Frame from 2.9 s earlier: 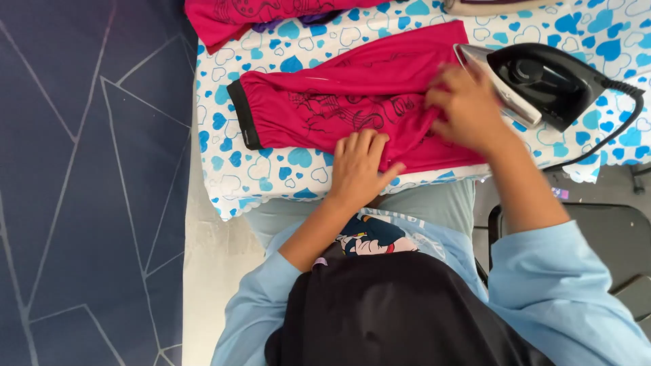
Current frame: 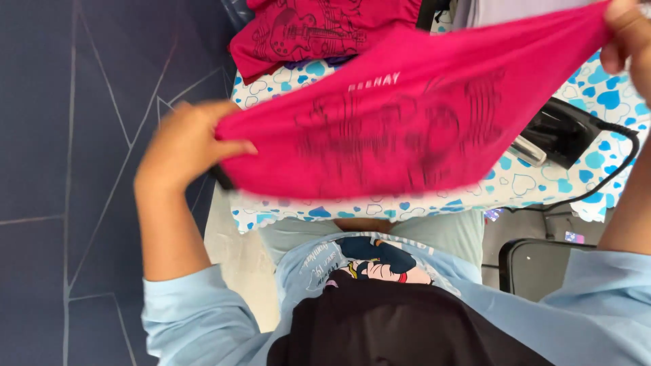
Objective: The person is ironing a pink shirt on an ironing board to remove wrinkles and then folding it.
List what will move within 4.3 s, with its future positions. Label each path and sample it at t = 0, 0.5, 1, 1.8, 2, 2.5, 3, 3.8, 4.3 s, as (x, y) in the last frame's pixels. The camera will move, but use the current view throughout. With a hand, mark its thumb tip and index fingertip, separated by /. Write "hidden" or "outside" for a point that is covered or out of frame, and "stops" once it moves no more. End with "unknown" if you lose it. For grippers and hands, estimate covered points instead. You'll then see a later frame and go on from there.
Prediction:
pink guitar-print garment with black band: (397, 122) (366, 125) (374, 136) (356, 120) (356, 120) (356, 109) (358, 114) stops
black and silver iron: (554, 132) (554, 132) (554, 132) (554, 132) (554, 132) (554, 132) (554, 132) (554, 132) (530, 111)
left hand: (253, 148)/(236, 130) (255, 168)/(271, 152) (279, 121)/(262, 124) (338, 113)/(330, 83) (338, 111)/(327, 81) (366, 151)/(367, 132) (381, 170)/(378, 173) (376, 186)/(380, 186) (374, 191)/(380, 184)
right hand: (616, 5)/(597, 26) (501, 181)/(487, 180) (431, 70)/(427, 62) (357, 100)/(353, 74) (388, 78)/(405, 50) (440, 141)/(437, 122) (472, 149)/(472, 147) (503, 148)/(491, 134) (525, 98)/(561, 92)

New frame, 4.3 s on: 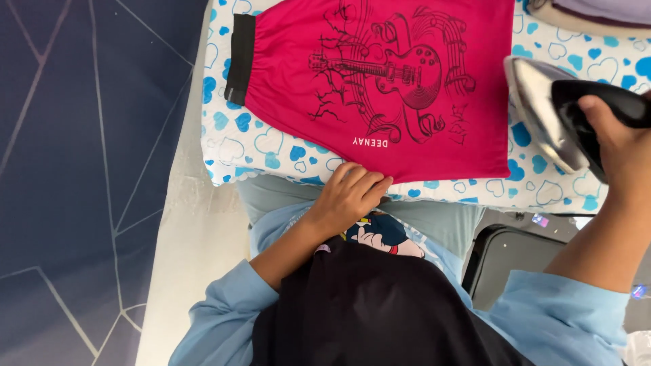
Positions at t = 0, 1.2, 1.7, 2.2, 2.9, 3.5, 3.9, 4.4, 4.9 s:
pink guitar-print garment with black band: (378, 81) (377, 85) (374, 82) (377, 80) (377, 88) (356, 75) (362, 81) (366, 86) (352, 80)
black and silver iron: (582, 117) (448, 164) (363, 141) (330, 116) (449, 120) (342, 92) (320, 86) (457, 72) (378, 60)
left hand: (381, 182)/(389, 177) (220, 95)/(218, 102) (222, 97)/(222, 100) (224, 94)/(222, 101) (255, 59)/(229, 51) (224, 16)/(217, 24) (224, 22)/(220, 42) (239, 10)/(218, 48) (233, 3)/(230, 37)
right hand: (585, 100)/(630, 105) (437, 157)/(476, 154) (338, 130)/(388, 128) (309, 108)/(350, 99) (439, 101)/(487, 102) (322, 79)/(367, 70) (298, 73)/(344, 63) (447, 51)/(490, 49) (365, 40)/(403, 31)

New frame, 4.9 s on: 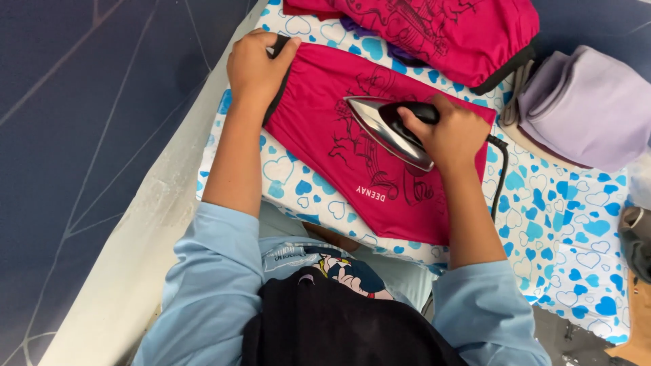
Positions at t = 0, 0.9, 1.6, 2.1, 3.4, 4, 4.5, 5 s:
black and silver iron: (402, 127) (446, 132) (416, 103) (351, 72) (477, 164) (470, 185) (456, 174) (368, 116)
left hand: (299, 37)/(281, 63) (297, 43)/(278, 63) (289, 38)/(269, 68) (287, 33)/(271, 67) (427, 146)/(433, 106) (401, 179)/(411, 144) (302, 97)/(282, 67) (277, 79)/(270, 87)
right hand: (400, 109)/(433, 112) (446, 113)/(481, 118) (419, 81)/(451, 88) (339, 53)/(380, 56) (496, 136)/(510, 150) (488, 160)/(502, 172) (462, 157)/(491, 168) (368, 95)/(397, 91)

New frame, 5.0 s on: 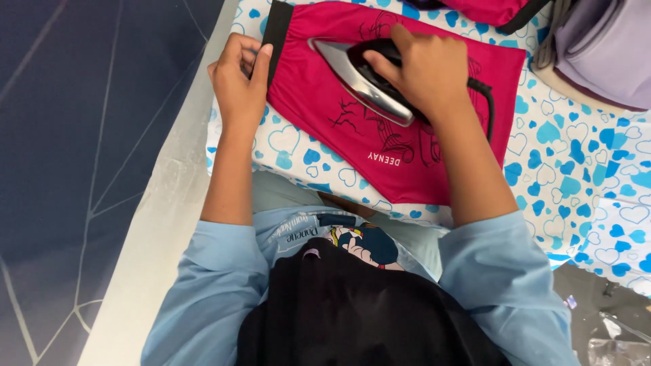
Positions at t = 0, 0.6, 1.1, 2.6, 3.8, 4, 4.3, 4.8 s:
pink guitar-print garment with black band: (397, 102) (390, 106) (387, 98) (385, 101) (382, 99) (385, 99) (381, 101) (369, 96)
black and silver iron: (371, 79) (458, 131) (452, 154) (451, 191) (426, 162) (470, 168) (455, 144) (329, 103)
left hand: (267, 47)/(262, 57) (268, 55)/(253, 78) (258, 51)/(247, 77) (259, 57)/(244, 85) (257, 55)/(242, 82) (258, 54)/(243, 82) (255, 55)/(241, 82) (249, 55)/(237, 79)
right hand: (369, 55)/(403, 47) (468, 104)/(492, 115) (461, 135)/(489, 147) (460, 179)/(486, 189) (432, 150)/(459, 149) (479, 149)/(507, 159) (464, 122)/(493, 137) (329, 85)/(365, 86)

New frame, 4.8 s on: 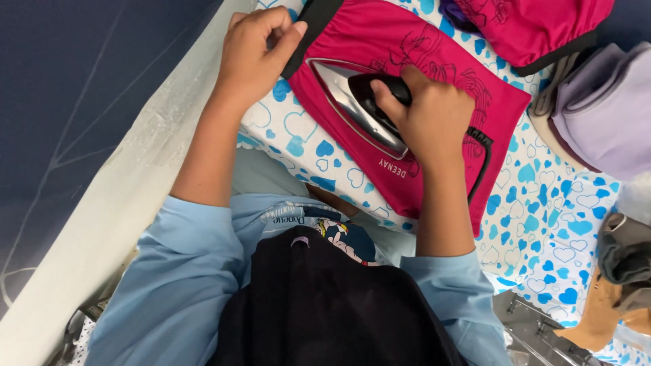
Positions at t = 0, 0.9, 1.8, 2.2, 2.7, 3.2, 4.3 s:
pink guitar-print garment with black band: (407, 107) (416, 121) (414, 125) (413, 123) (413, 125) (411, 125) (420, 117)
black and silver iron: (368, 104) (482, 168) (402, 90) (488, 132) (451, 88) (438, 88) (424, 150)
left hand: (301, 26)/(279, 49) outside/(317, 13) outside/(317, 1) outside/(309, 24) outside/(319, 12) (330, 3)/outside outside
right hand: (376, 85)/(410, 96) (496, 147)/(515, 160) (397, 65)/(416, 62) (496, 105)/(512, 112) (453, 55)/(472, 71) (435, 57)/(458, 66) (414, 136)/(433, 133)

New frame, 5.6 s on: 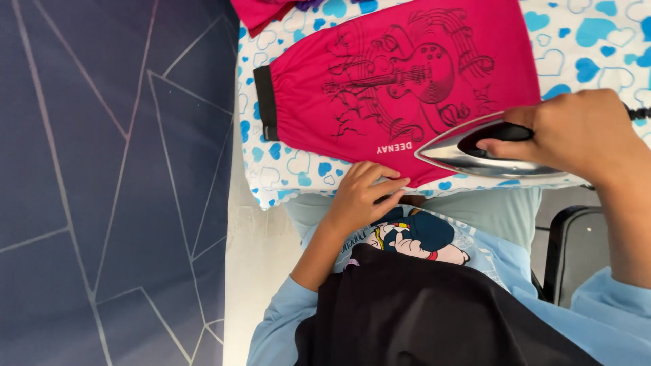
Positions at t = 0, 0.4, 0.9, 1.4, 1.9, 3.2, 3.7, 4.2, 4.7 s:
black and silver iron: (498, 147) (463, 154) (417, 153) (340, 137) (411, 146) (403, 112) (490, 66) (344, 93) (424, 50)
left hand: (403, 189)/(408, 182) (310, 143)/(296, 132) (262, 139)/(259, 134) (256, 143)/(255, 139) (266, 101)/(259, 112) (250, 99)/(259, 116) stops
right hand: (488, 151)/(517, 128) (451, 152)/(492, 138) (399, 149)/(436, 133) (318, 135)/(347, 122) (389, 146)/(424, 126) (383, 111)/(419, 91) (475, 46)/(524, 41) (317, 86)/(350, 64) (400, 36)/(438, 18)

